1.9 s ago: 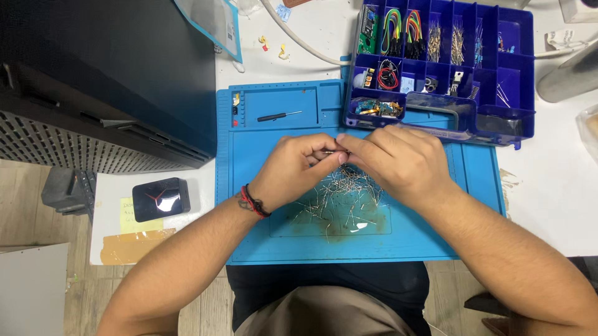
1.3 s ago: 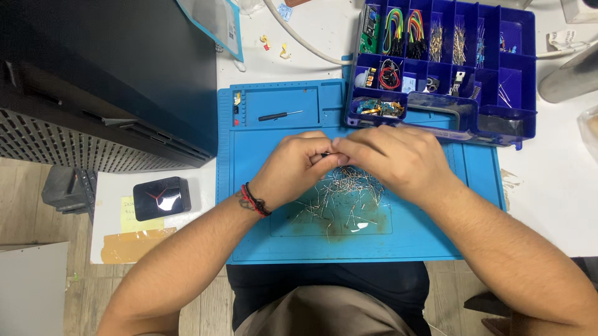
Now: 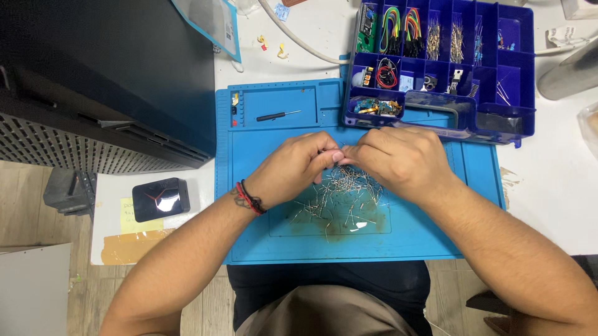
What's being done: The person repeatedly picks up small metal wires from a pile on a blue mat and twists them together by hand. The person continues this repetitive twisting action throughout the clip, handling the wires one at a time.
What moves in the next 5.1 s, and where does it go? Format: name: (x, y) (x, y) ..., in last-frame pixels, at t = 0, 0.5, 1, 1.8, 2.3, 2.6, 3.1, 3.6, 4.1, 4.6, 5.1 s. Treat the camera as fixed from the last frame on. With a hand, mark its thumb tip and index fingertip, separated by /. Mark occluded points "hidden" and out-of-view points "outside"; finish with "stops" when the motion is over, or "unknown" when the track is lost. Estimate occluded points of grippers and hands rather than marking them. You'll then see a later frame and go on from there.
small bunch of wire-lead resistors: (341, 152) (344, 149) (343, 148) (344, 149) (344, 149) (345, 152) (344, 153) (344, 150) (343, 149) (414, 79) (448, 31)
left hand: (337, 154)/(335, 159) (336, 158)/(343, 155) (334, 150)/(336, 157) (334, 151)/(334, 162) (333, 155)/(341, 154) (332, 158)/(342, 156) (338, 156)/(349, 152) (338, 154)/(346, 153) (336, 152)/(341, 146) (332, 142)/(329, 115) (333, 140)/(334, 131)
right hand: (342, 146)/(357, 155) (349, 143)/(364, 150) (347, 143)/(351, 140) (358, 138)/(369, 146) (348, 150)/(346, 143) (343, 154)/(346, 148) (352, 149)/(354, 152) (351, 146)/(357, 150) (353, 145)/(356, 149) (426, 86)/(428, 91) (455, 41)/(459, 42)

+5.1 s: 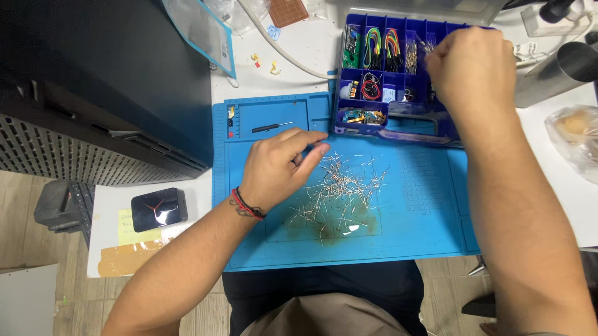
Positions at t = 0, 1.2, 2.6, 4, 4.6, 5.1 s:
left hand: (325, 148)/(325, 139) (302, 126)/(305, 114) (299, 125)/(305, 115) (319, 149)/(325, 147) (328, 154)/(334, 153) (322, 155)/(326, 151)
right hand: (431, 58)/(435, 58) (308, 223)/(290, 180) (296, 218)/(303, 209) (334, 152)/(331, 149) (336, 149)/(336, 149) (337, 154)/(339, 153)

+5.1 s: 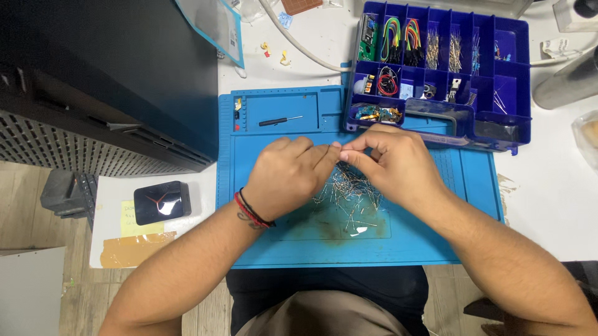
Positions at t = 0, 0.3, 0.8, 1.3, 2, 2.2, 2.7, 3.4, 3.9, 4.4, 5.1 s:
small bunch of wire-lead resistors: (340, 149) (337, 154) (336, 138) (341, 152) (340, 147) (338, 144) (341, 141) (345, 148) (341, 157) (345, 168) (351, 151)
left hand: (331, 153)/(335, 149) (327, 154)/(331, 156) (324, 143)/(329, 140) (333, 148)/(341, 144) (330, 145)/(335, 143) (328, 144)/(332, 141) (329, 149)/(333, 149) (335, 154)/(343, 152) (335, 159)/(343, 159) (338, 167)/(346, 167) (340, 163)/(344, 142)
right hand: (347, 152)/(349, 151) (345, 155)/(347, 154) (358, 183)/(344, 181) (353, 153)/(354, 154) (338, 164)/(355, 141) (344, 150)/(343, 136) (354, 134)/(357, 141) (351, 142)/(366, 151) (344, 154)/(346, 156) (343, 163)/(346, 165) (357, 149)/(366, 153)

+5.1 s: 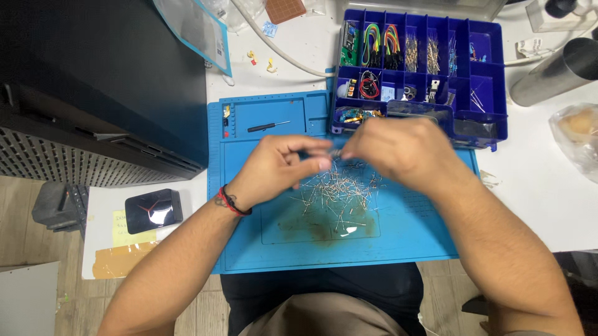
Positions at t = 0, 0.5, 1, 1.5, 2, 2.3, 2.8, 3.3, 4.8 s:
small bunch of wire-lead resistors: (336, 153) (442, 41) hidden hidden hidden hidden hidden hidden hidden
small bunch of wire-lead resistors: hidden hidden hidden hidden (332, 171) (320, 166) (326, 162) (324, 157) (323, 153)
left hand: (327, 166)/(331, 145) (318, 144)/(322, 138) (323, 187)/(342, 156) (350, 200)/(332, 176) (325, 178)/(321, 174) (323, 173)/(311, 161) (333, 182)/(334, 149) (323, 167)/(334, 150) (318, 157)/(327, 153)
right hand: (342, 151)/(351, 155) (447, 46)/(451, 47) (428, 52)/(428, 48) (350, 148)/(356, 145) (343, 203)/(346, 163) (331, 174)/(331, 166) (339, 161)/(340, 152) (334, 155)/(340, 136) (328, 160)/(326, 150)

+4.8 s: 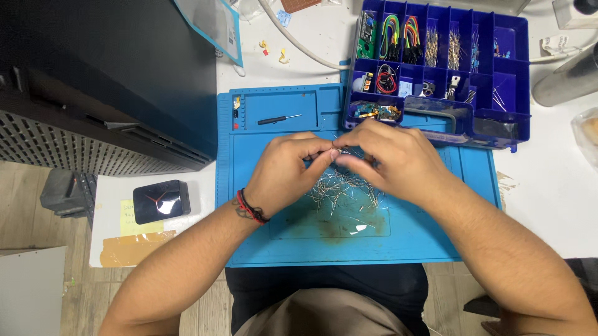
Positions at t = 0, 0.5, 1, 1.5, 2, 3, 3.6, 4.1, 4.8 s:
small bunch of wire-lead resistors: (336, 148) (336, 145) (338, 146) (338, 141) (341, 141) (341, 147) (460, 35) hidden hidden
left hand: (330, 152)/(340, 149) (327, 150)/(335, 148) (332, 151)/(338, 150) (331, 153)/(337, 141) (338, 158)/(332, 118) (331, 153)/(339, 146) (327, 145)/(330, 144) (317, 167)/(331, 155) (324, 172)/(330, 167)
right hand: (341, 155)/(339, 145) (341, 156)/(339, 138) (350, 142)/(348, 145) (358, 135)/(357, 138) (358, 134)/(362, 140) (352, 142)/(357, 155) (467, 45)/(470, 44) (418, 74)/(417, 59) (355, 191)/(357, 167)

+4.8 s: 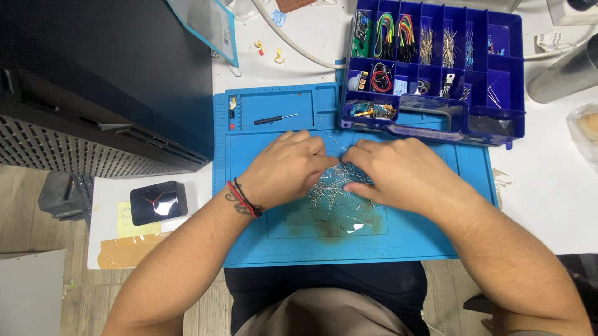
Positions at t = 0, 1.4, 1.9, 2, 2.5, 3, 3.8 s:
left hand: (321, 171)/(327, 166) (330, 151)/(338, 146) (327, 149)/(332, 151) (326, 148)/(332, 150) (328, 153)/(333, 153) (331, 154)/(334, 148) (333, 152)/(343, 138)
right hand: (351, 190)/(354, 165) (346, 150)/(343, 146) (343, 153)/(336, 132) (341, 151)/(339, 136) (341, 157)/(348, 150) (339, 154)/(346, 152) (341, 153)/(340, 154)

